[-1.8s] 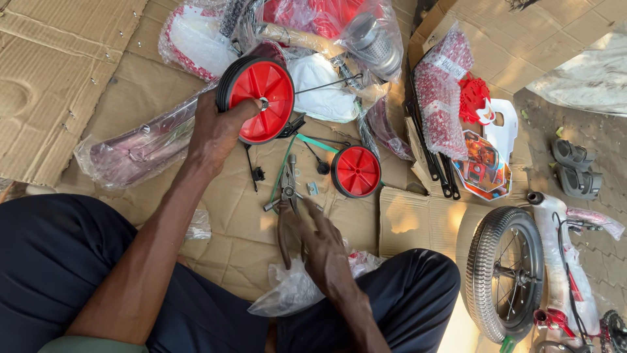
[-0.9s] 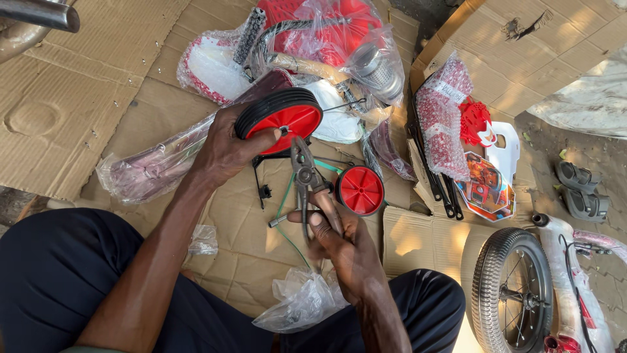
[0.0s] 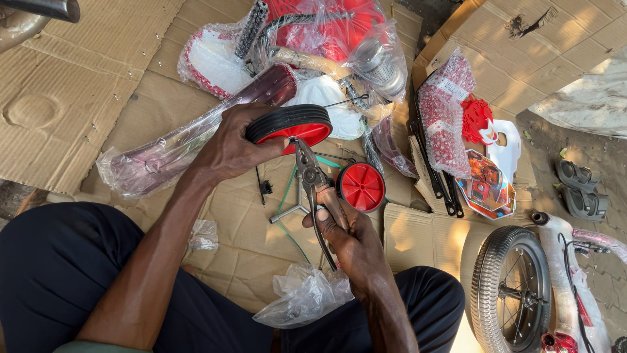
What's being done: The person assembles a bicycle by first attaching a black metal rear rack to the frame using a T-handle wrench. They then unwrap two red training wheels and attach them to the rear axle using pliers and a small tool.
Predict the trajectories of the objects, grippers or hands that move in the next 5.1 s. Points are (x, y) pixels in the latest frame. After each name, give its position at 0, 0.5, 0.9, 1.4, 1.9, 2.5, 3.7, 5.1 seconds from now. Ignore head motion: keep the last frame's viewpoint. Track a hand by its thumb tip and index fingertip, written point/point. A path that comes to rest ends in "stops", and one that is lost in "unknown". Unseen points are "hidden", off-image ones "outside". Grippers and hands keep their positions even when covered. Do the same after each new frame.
red training wheel with black bracket: (290, 129) (293, 127) (294, 124) (263, 184) (254, 168) (259, 179) (265, 177) (255, 152)
metal pliers: (317, 191) (311, 201) (308, 192) (307, 230) (308, 228) (286, 233) (287, 227) (313, 219)
left hand: (281, 144)/(287, 126) (287, 142)/(290, 123) (263, 121)/(280, 100) (292, 154)/(290, 172) (259, 138)/(267, 145) (274, 157)/(264, 174) (289, 144)/(293, 153) (270, 129)/(271, 147)
right hand: (316, 209)/(308, 199) (327, 214)/(300, 221) (321, 219)/(308, 230) (313, 247)/(307, 262) (306, 253)/(302, 254) (301, 260)/(289, 243) (305, 247)/(280, 248) (308, 238)/(302, 244)

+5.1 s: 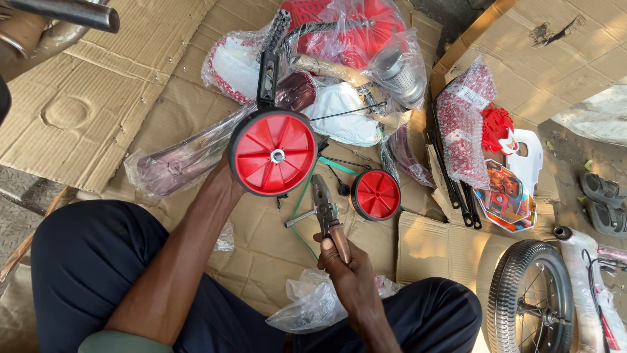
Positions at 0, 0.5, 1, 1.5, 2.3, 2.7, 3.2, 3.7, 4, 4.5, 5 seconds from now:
red training wheel with black bracket: (274, 153) (271, 148) (272, 144) (280, 150) (291, 145) (312, 118) (309, 117) (313, 117) (314, 120) (314, 122) (309, 131)
metal pliers: (329, 222) (284, 225) (270, 220) stops
small black plastic cap: (343, 189) (343, 189) (341, 191) (293, 150) (297, 149) (323, 133) (319, 123) (320, 125) (320, 127) (320, 130) (315, 138)
left hand: (290, 131)/(290, 149) (257, 117)/(273, 123) (251, 118)/(270, 115) (270, 111)/(299, 119) (263, 80)/(301, 99) (313, 164)/(323, 114) (297, 134)/(313, 113) (300, 133)/(309, 122) (301, 137)/(311, 124) (302, 139)/(309, 129) (317, 147)/(319, 129)
right hand: (323, 241)/(316, 246) (285, 244)/(299, 228) (338, 194)/(342, 182) (290, 169)/(304, 145) (298, 162)/(307, 139) (322, 145)/(329, 130) (319, 138)/(333, 119) (318, 141)/(329, 121) (318, 142)/(330, 124) (318, 144)/(327, 124) (315, 153)/(320, 139)

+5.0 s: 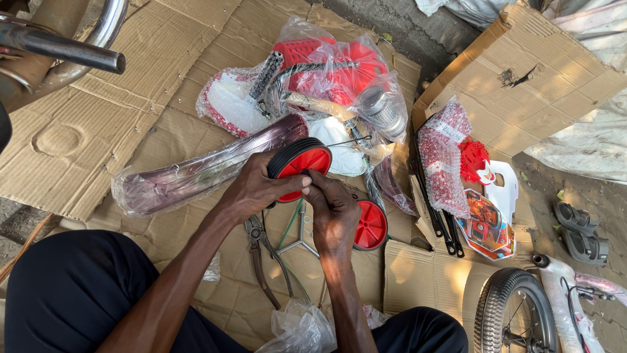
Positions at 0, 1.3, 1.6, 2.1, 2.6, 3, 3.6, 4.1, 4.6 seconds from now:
left hand: (308, 182)/(310, 165) (309, 197)/(309, 158) (311, 195)/(313, 161) (300, 161)/(303, 144) (280, 141)/(293, 136) (285, 148)/(297, 143) (292, 157)/(298, 157) (309, 189)/(306, 155) (310, 182)/(303, 141)
right hand: (306, 187)/(311, 174) (307, 195)/(328, 152) (309, 189)/(332, 148) (306, 182)/(310, 159) (294, 188)/(301, 167) (301, 186)/(310, 169) (300, 187)/(310, 170) (308, 187)/(313, 168) (310, 191)/(323, 171)

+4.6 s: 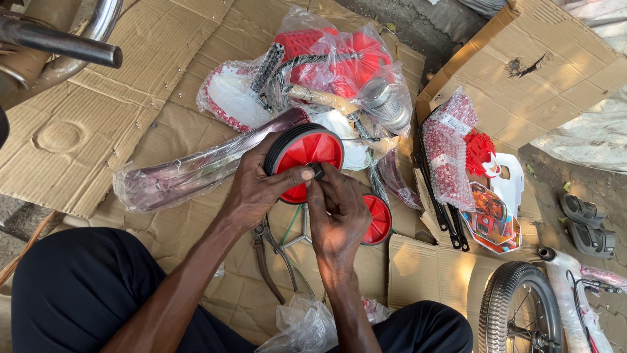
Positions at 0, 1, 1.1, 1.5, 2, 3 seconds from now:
red training wheel with black bracket: (305, 162) (306, 154) (307, 156) (306, 154) (306, 158) (314, 171)
left hand: (311, 173)/(304, 131) (316, 184)/(311, 137) (317, 184)/(310, 133) (317, 182)/(312, 136) (315, 183)/(310, 136) (312, 192)/(307, 141)
right hand: (311, 182)/(325, 162) (313, 180)/(324, 160) (313, 179)/(325, 160) (315, 179)/(325, 161) (314, 180)/(322, 163) (319, 189)/(340, 155)

